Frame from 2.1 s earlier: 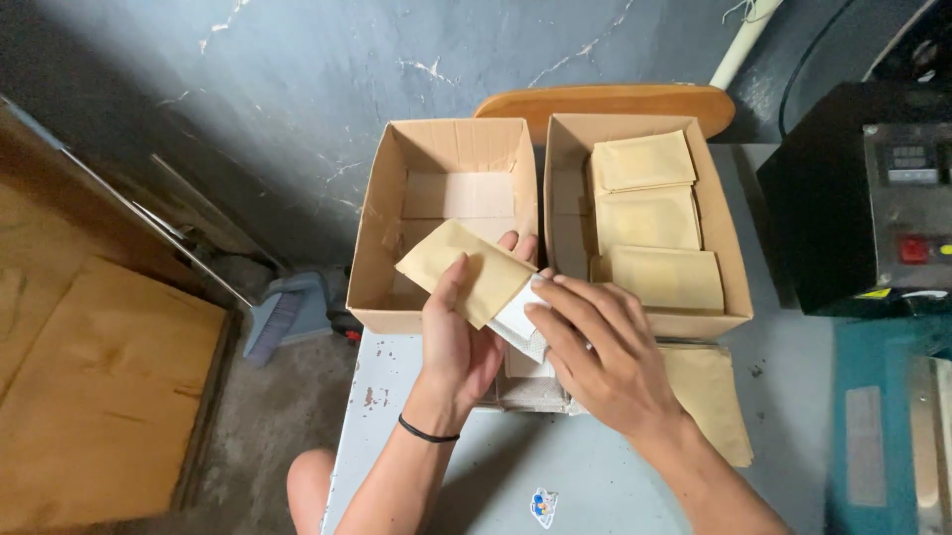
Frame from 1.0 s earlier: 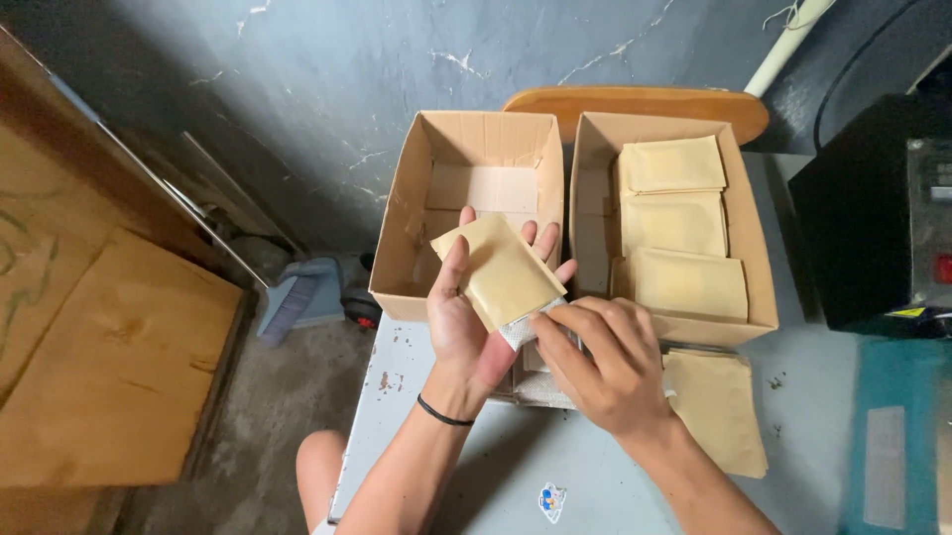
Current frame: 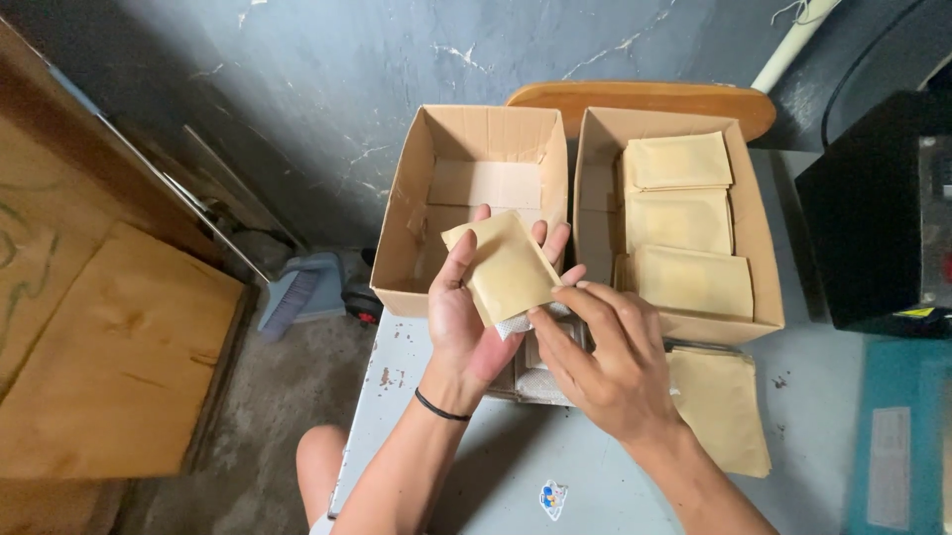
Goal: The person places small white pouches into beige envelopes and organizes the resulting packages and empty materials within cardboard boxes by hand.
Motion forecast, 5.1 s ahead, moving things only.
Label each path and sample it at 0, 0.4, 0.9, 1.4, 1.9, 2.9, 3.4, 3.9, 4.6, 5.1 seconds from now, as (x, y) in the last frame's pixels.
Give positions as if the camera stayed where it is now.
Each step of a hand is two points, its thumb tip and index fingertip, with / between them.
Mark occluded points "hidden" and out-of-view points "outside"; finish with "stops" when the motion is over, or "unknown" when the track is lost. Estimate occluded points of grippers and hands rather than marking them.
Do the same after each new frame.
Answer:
beige paper envelope: (503, 267) (509, 268) (527, 265) (588, 245) (590, 248) (601, 252) (604, 256) (594, 254) (674, 262) (706, 266)
left hand: (475, 233)/(482, 212) (480, 237)/(495, 206) (530, 249)/(554, 215) (598, 290)/(588, 285) (594, 303)/(572, 296) (599, 295)/(588, 299) (591, 297)/(582, 299) (600, 291)/(597, 293) (650, 256)/(626, 232) (656, 269)/(648, 244)
right hand: (545, 315)/(534, 310) (556, 306)/(544, 305) (609, 294)/(627, 264) (620, 292)/(628, 316) (619, 296)/(626, 325) (623, 299)/(627, 326) (619, 293)/(623, 318) (619, 291)/(620, 318) (729, 243)/(735, 255) (762, 260)/(791, 251)

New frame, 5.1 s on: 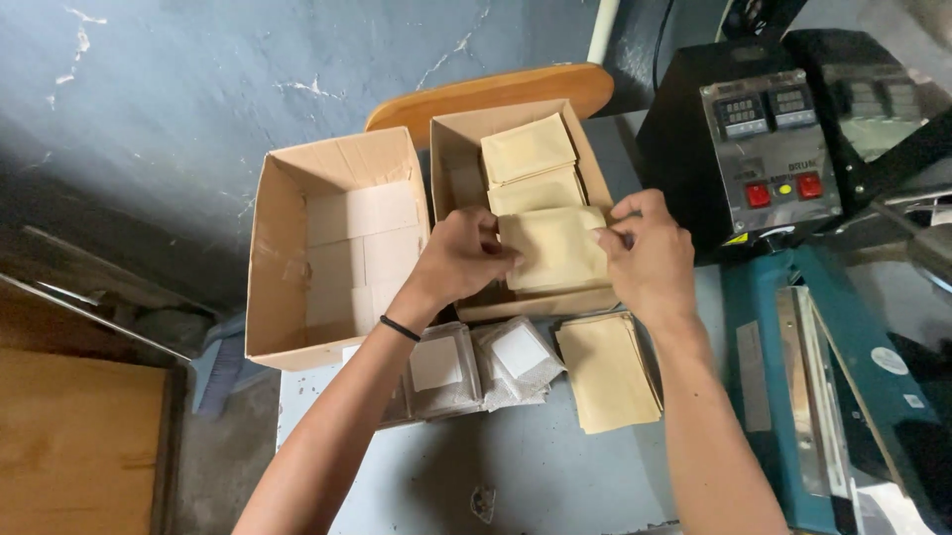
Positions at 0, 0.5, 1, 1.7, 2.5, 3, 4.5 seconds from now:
beige paper envelope: (608, 373) (608, 373) (608, 373) (608, 373) (608, 373) (633, 340) (427, 257)
left hand: (511, 263)/(503, 239) (502, 268)/(500, 271) (518, 263)/(505, 250) (574, 369)/(573, 363) (585, 451)/(588, 421) (577, 442)/(576, 424) (443, 326)/(428, 312)
right hand: (597, 231)/(618, 217) (587, 254)/(577, 234) (577, 263)/(573, 260) (599, 342)/(587, 334) (615, 443)/(621, 430) (691, 393)/(685, 378) (448, 312)/(431, 302)

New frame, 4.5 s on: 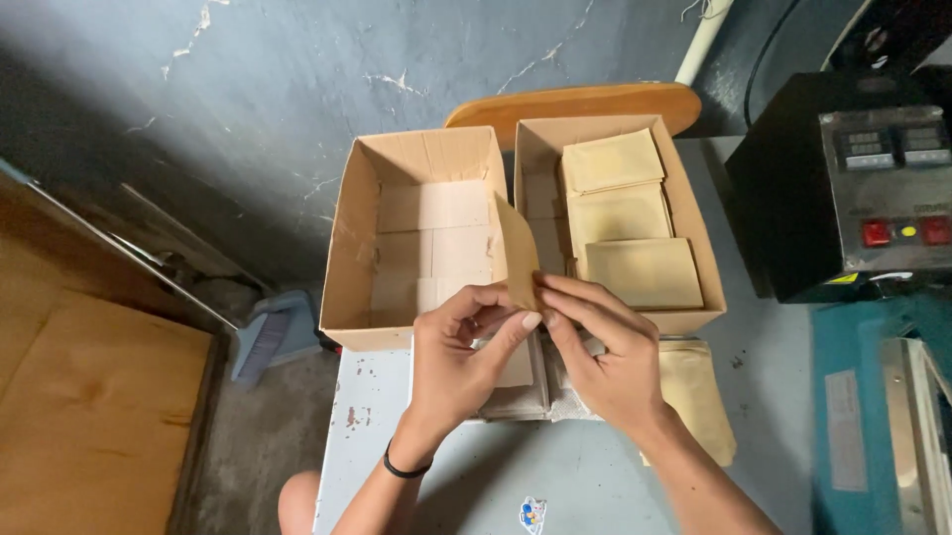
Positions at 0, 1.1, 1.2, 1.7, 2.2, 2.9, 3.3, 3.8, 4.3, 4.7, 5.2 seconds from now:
beige paper envelope: (516, 253) (511, 257) (516, 262) (520, 273) (516, 275) (528, 278) (541, 267) (488, 286) (485, 282) (477, 278) (469, 277)
left hand: (538, 321)/(524, 306) (528, 307)/(531, 305) (529, 307)/(536, 305) (444, 274)/(431, 246) (450, 273)/(457, 271) (453, 272)/(460, 275) (469, 286)/(469, 296) (445, 240)/(462, 229) (445, 249)/(455, 221) (417, 246)/(445, 218) (453, 249)/(442, 222)
right hand: (550, 307)/(535, 294) (542, 311)/(543, 295) (542, 316)/(540, 302) (591, 289)/(584, 286) (590, 285)/(574, 277) (591, 286)/(586, 298) (602, 280)/(598, 295) (529, 307)/(528, 322) (519, 326)/(509, 327) (505, 341)/(496, 337) (601, 334)/(575, 318)

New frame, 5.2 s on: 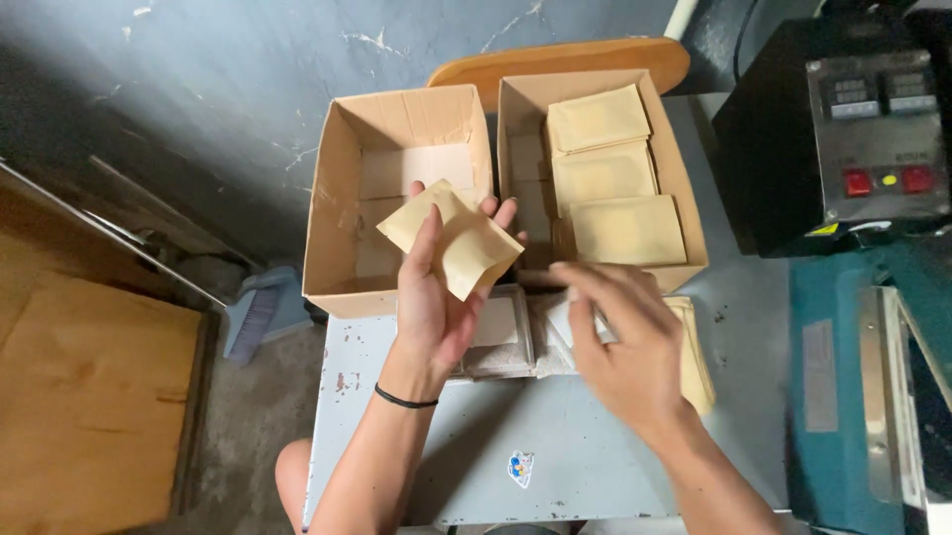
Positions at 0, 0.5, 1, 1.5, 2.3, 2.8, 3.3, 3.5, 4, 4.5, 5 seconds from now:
beige paper envelope: (451, 239) (459, 253) (444, 248) (424, 247) (411, 241) (420, 244) (425, 244) (428, 243) (435, 245) (447, 243) (429, 247)
small white pouch: (573, 325) (573, 325) (579, 325) (562, 291) (518, 295) (511, 308) (509, 309) (510, 307) (510, 314) (511, 309) (483, 274)
left hand: (431, 206)/(421, 182) (445, 221)/(445, 191) (428, 218)/(429, 191) (394, 218)/(393, 196) (370, 219)/(356, 191) (375, 219)/(365, 189) (381, 221)/(371, 191) (386, 220)/(375, 185) (395, 221)/(380, 180) (425, 226)/(399, 174) (442, 244)/(487, 215)
right hand: (581, 288)/(555, 272) (564, 336)/(605, 311) (577, 322)/(593, 310) (554, 275)/(546, 270) (511, 263)/(503, 264) (510, 253)/(493, 277) (501, 254)/(487, 277) (505, 257)/(492, 278) (494, 291)/(493, 267) (490, 281)/(495, 273) (476, 270)/(451, 267)

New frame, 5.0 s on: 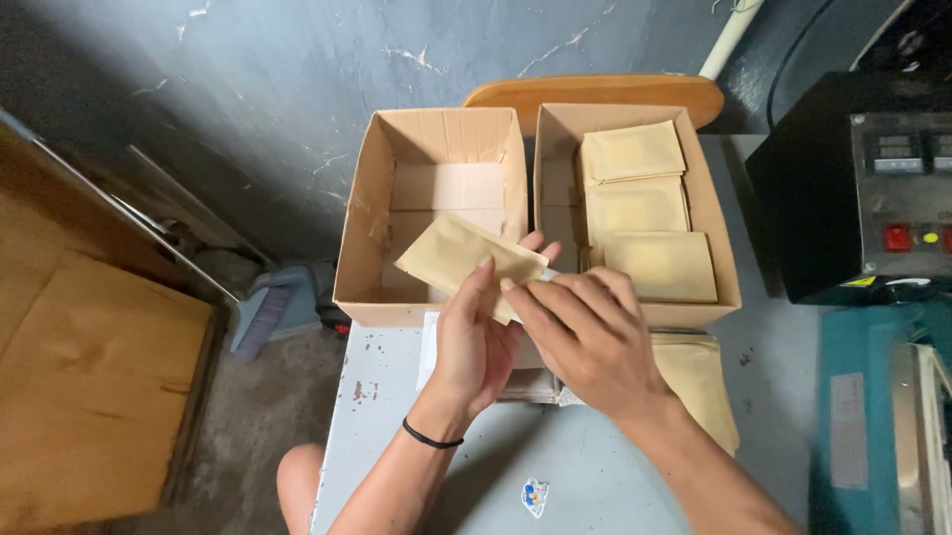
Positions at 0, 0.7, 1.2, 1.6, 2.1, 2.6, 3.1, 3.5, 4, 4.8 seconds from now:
beige paper envelope: (473, 266) (457, 269) (468, 274) (464, 273) (467, 274) (470, 273) (474, 265) (555, 232) (551, 241) (565, 246)
small white pouch: (533, 299) (498, 331) (482, 329) (482, 325) (482, 323) (480, 322) hidden hidden hidden hidden
left hand: (488, 264)/(532, 238) (409, 240)/(414, 213) (423, 243)/(434, 216) (426, 240)/(441, 215) (429, 241)/(446, 218) (434, 242)/(452, 218) (462, 241)/(487, 214) (551, 289)/(548, 286) (549, 293)/(548, 310) (564, 289)/(571, 303)
right hand: (525, 294)/(502, 289) (524, 334)/(503, 345) (507, 320)/(490, 325) (506, 321)/(489, 321) (509, 320)/(490, 319) (509, 311)/(496, 312) (556, 292)/(543, 286) (570, 283)/(580, 307) (573, 288)/(580, 318) (575, 292)/(580, 315)

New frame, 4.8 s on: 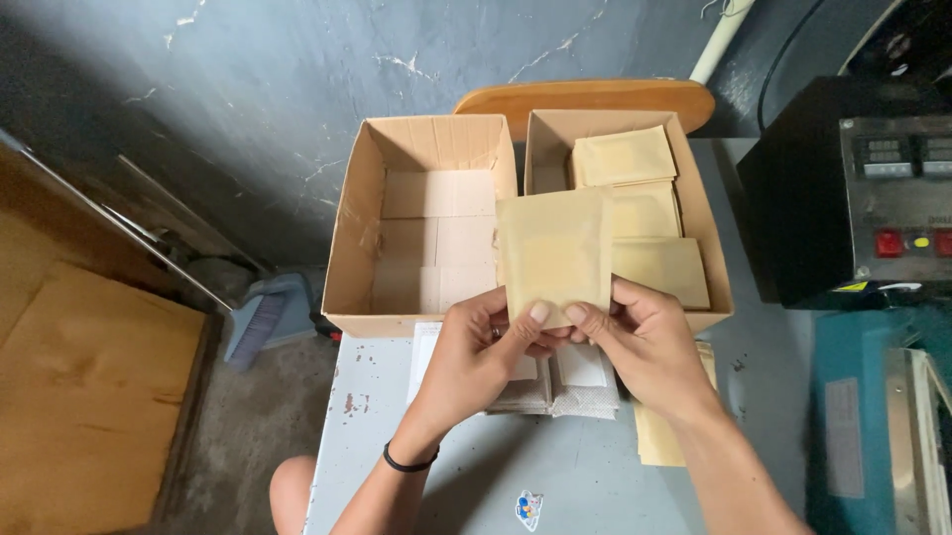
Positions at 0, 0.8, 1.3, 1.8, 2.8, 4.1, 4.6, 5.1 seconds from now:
beige paper envelope: (555, 259) (534, 269) (557, 294) (624, 230) (654, 273) (660, 272) (663, 275) (665, 279)
left hand: (554, 304)/(561, 317) (566, 314)/(548, 295) (569, 302)/(549, 288) (607, 240)/(596, 247) (610, 258)/(595, 240) (650, 175)/(611, 217) (655, 219)/(661, 224) (651, 480)/(652, 453)
right hand: (566, 305)/(571, 328) (595, 289)/(600, 316) (594, 285)/(591, 292) (686, 248)/(684, 257) (701, 280)/(692, 268) (678, 281)/(672, 271) (678, 283)/(691, 288) (672, 469)/(674, 402)

